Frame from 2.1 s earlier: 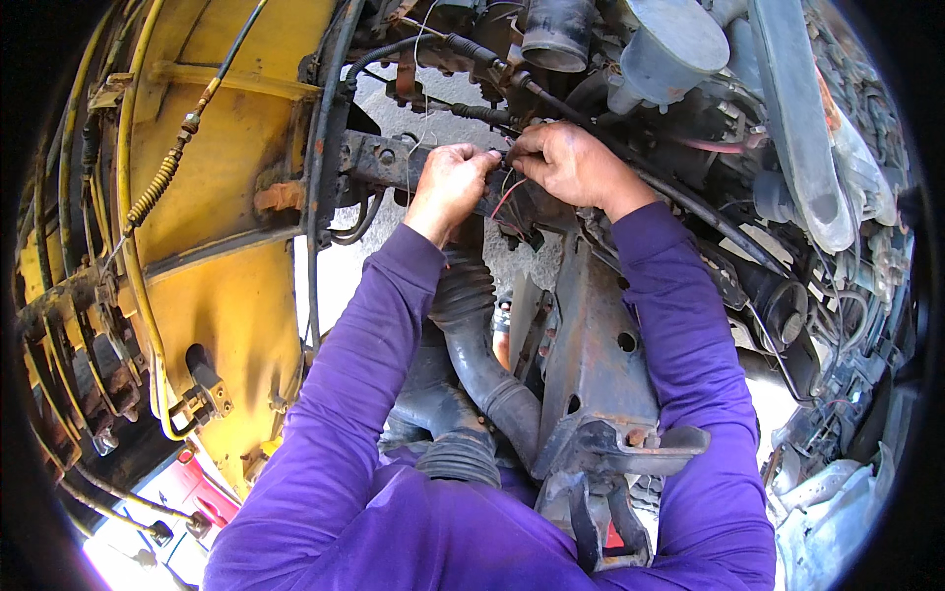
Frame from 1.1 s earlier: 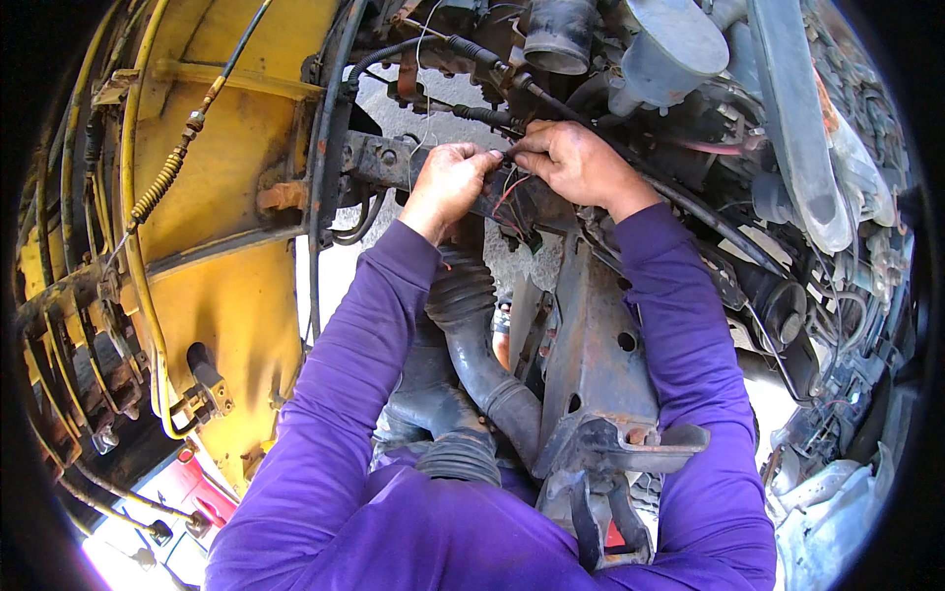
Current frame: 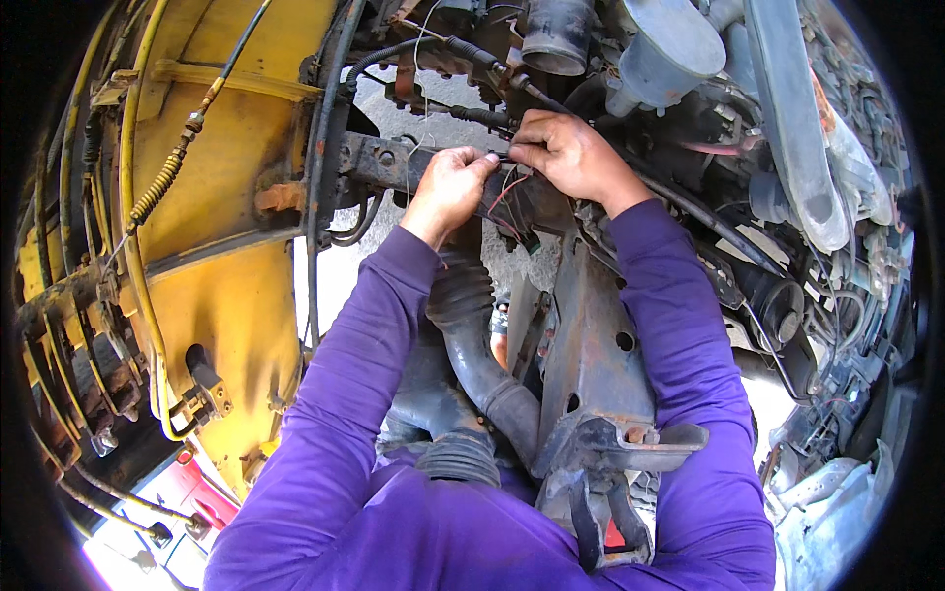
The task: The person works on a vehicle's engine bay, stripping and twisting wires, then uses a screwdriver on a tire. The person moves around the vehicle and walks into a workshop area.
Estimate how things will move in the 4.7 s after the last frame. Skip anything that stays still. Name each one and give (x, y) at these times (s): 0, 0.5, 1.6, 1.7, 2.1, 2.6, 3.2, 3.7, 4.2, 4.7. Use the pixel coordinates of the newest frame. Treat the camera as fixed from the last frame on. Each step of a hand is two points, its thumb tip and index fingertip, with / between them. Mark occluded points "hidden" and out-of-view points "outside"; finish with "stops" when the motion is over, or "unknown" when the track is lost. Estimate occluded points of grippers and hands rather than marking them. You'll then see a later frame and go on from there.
thin red and black wire bundle: (503, 182) (507, 179) (505, 177) (505, 179) (508, 177) (508, 178) (505, 181) (510, 180) (516, 169) (517, 168)
left hand: (496, 158)/(494, 165) (492, 155)/(498, 164) (497, 157)/(490, 163) (493, 156)/(490, 165) (506, 172)/(502, 175) (498, 153)/(494, 163) (495, 163)/(491, 168) (511, 160)/(512, 158) (505, 151)/(502, 147) (506, 152)/(513, 141)
right hand: (516, 162)/(520, 149) (518, 152)/(519, 139) (519, 158)/(520, 142) (522, 164)/(523, 148) (515, 167)/(516, 150) (527, 162)/(531, 150) (512, 163)/(520, 144) (522, 159)/(529, 151) (549, 114)/(551, 124) (741, 373)/(741, 374)

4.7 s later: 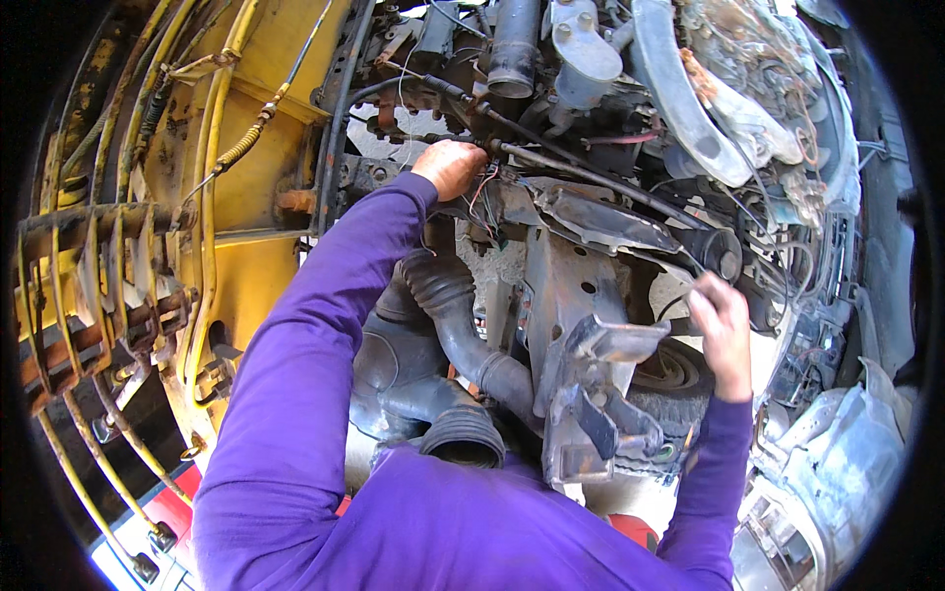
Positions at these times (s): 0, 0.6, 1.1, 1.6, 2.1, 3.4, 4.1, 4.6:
thin red and black wire bundle: (484, 183) (482, 177) hidden hidden hidden (475, 173) (474, 175) (438, 161)
black tape roll with green core: hidden hidden (716, 443) (716, 443) (736, 433) (566, 166) (722, 400) (680, 513)
left hand: (474, 171)/(479, 162) (405, 178)/(403, 173) (378, 354)/(375, 338) (360, 384)/(356, 370) (406, 396)/(401, 376) (468, 217)/(455, 203) (457, 208)/(433, 205) (408, 212)/(403, 198)
right hand: (691, 299)/(693, 305) (653, 499)/(657, 495) (679, 469)/(685, 463) (680, 441)/(689, 439) (739, 423)/(733, 424) (561, 182)/(569, 170) (708, 401)/(721, 383) (672, 501)/(666, 503)

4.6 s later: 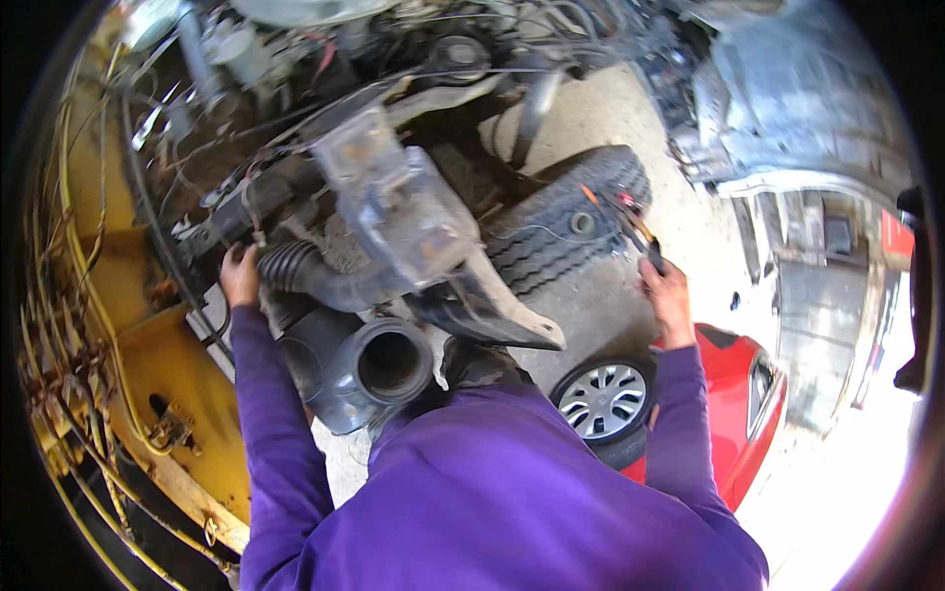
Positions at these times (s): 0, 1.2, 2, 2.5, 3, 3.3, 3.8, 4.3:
black tape roll with green core: (654, 262) (585, 232) (578, 228) stops
black tape roll with pale core: (582, 223) hidden hidden hidden (645, 227) (643, 199) (600, 200) hidden
bunch of pliers and red-orange hand tools: (620, 214) (620, 214) (620, 214) (620, 214) (620, 214) (620, 214) (597, 207) (651, 277)
left hand: (249, 245)/(243, 241) (539, 342)/(532, 323) (577, 338)/(581, 324) (600, 351)/(595, 336) (587, 330)/(573, 299) (565, 229)/(547, 197) (604, 224)/(563, 217) (660, 300)/(646, 273)
right hand: (640, 263)/(641, 272) (573, 246)/(573, 234) (527, 283)/(524, 263) (537, 278)/(529, 262) (661, 224)/(653, 220) (645, 204)/(639, 202) (607, 213)/(615, 198) (646, 288)/(637, 268)

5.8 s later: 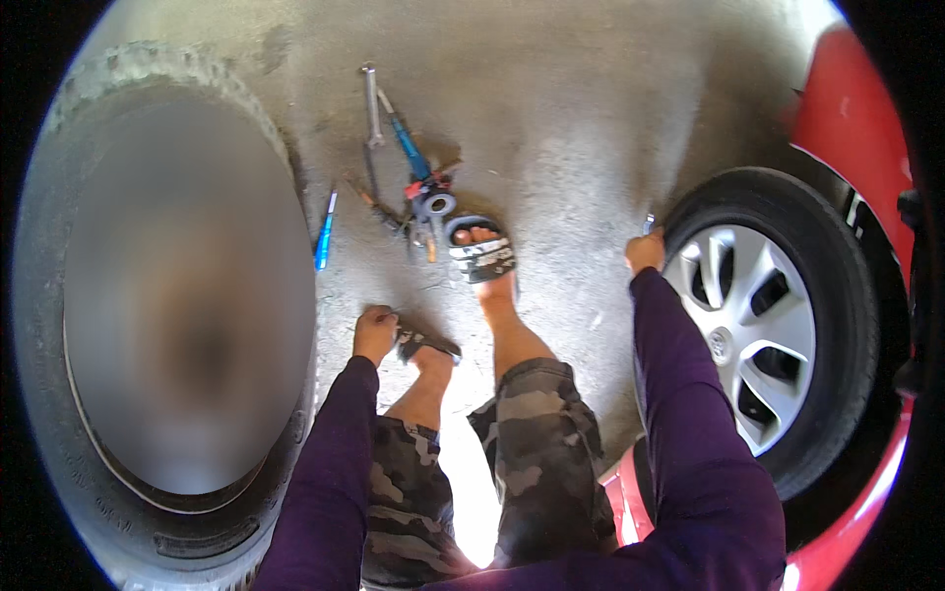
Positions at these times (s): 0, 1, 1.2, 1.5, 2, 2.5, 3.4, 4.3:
black tape roll with green core: (146, 585) (146, 585) (146, 585) (144, 562) hidden hidden hidden hidden
small silver wrench: (648, 225) (426, 535) outside hidden hidden (133, 574) (122, 567) hidden
right hand: (631, 240)/(638, 242) (555, 255)/(559, 260) (586, 307)/(587, 294) outside (124, 546)/(109, 535) (113, 539)/(97, 524) unknown

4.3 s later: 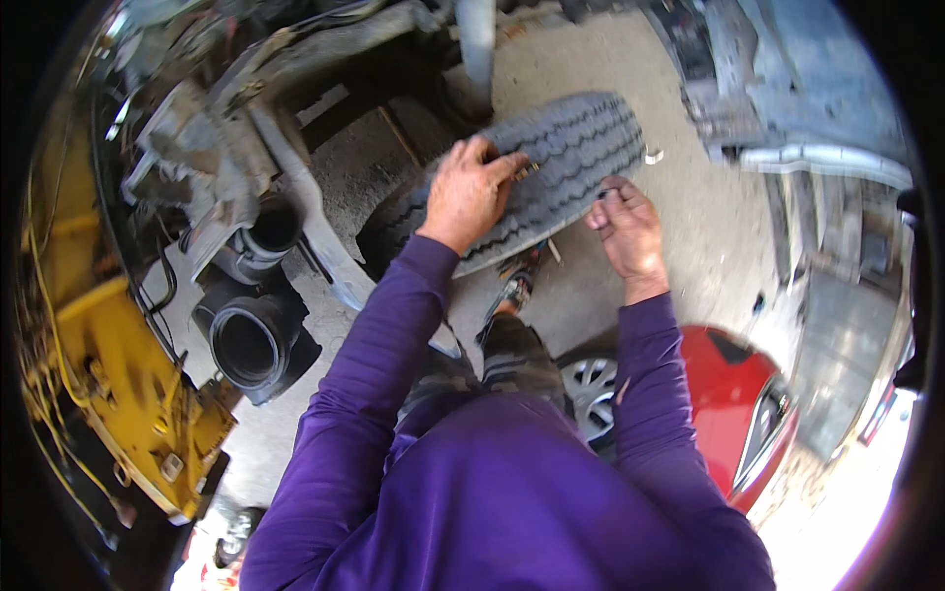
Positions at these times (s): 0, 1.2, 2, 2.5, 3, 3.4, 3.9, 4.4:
blue-handled flat screwdriver: hidden (541, 236) (572, 246) (686, 229) (606, 170) (615, 169) (601, 161) (587, 175)
small silver wrench: (605, 194) (561, 249) stops
small brass-colored metal piece: (527, 168) (527, 168) (527, 168) (527, 168) (527, 168) (527, 168) (527, 168) (500, 179)
left hand: (506, 175)/(518, 158) (398, 170)/(395, 133) (411, 178)/(419, 156) (487, 172)/(488, 159) (537, 172)/(533, 160) (497, 159)/(491, 156) (504, 175)/(497, 148) (501, 184)/(498, 168)
right hand: (604, 195)/(595, 188) (536, 238)/(536, 250) (557, 260)/(557, 258) (713, 231)/(706, 210) (613, 160)/(613, 151) (634, 168)/(632, 156) (601, 162)/(598, 148) (599, 169)/(597, 157)

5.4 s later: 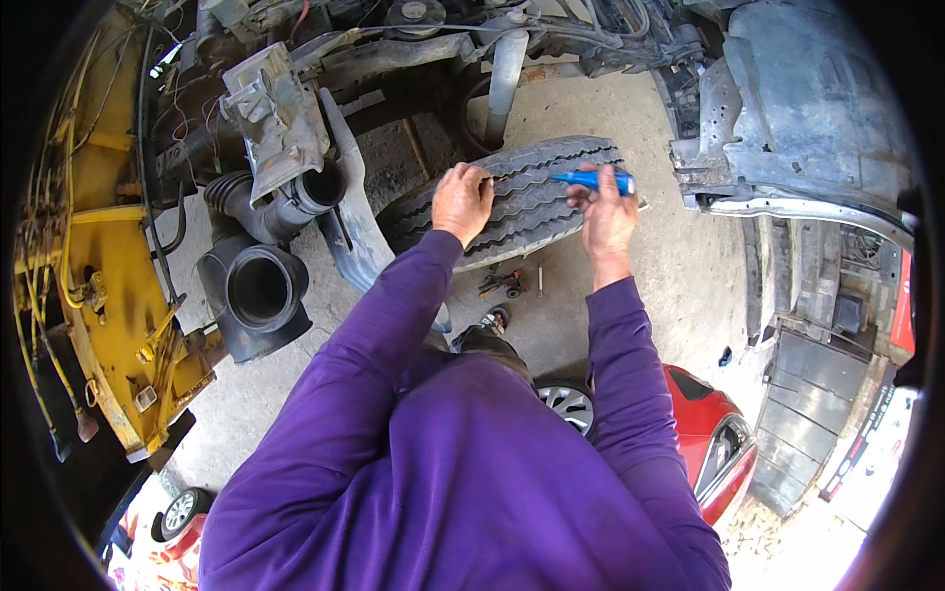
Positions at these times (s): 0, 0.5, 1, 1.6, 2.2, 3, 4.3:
blue-handled flat screwdriver: (585, 179) (569, 157) (555, 157) (626, 195) (554, 337) (522, 290) (516, 249)
left hand: (491, 183)/(488, 179) (499, 183)/(494, 179) (499, 183)/(492, 179) (500, 171)/(489, 169) (485, 291)/(483, 296) (496, 263)/(494, 267) (537, 152)/(544, 148)
right hand: (607, 166)/(595, 167) (593, 132)/(580, 146) (559, 131)/(562, 146) (663, 190)/(645, 189) (547, 328)/(545, 329) (533, 285)/(525, 286) (519, 348)/(514, 350)

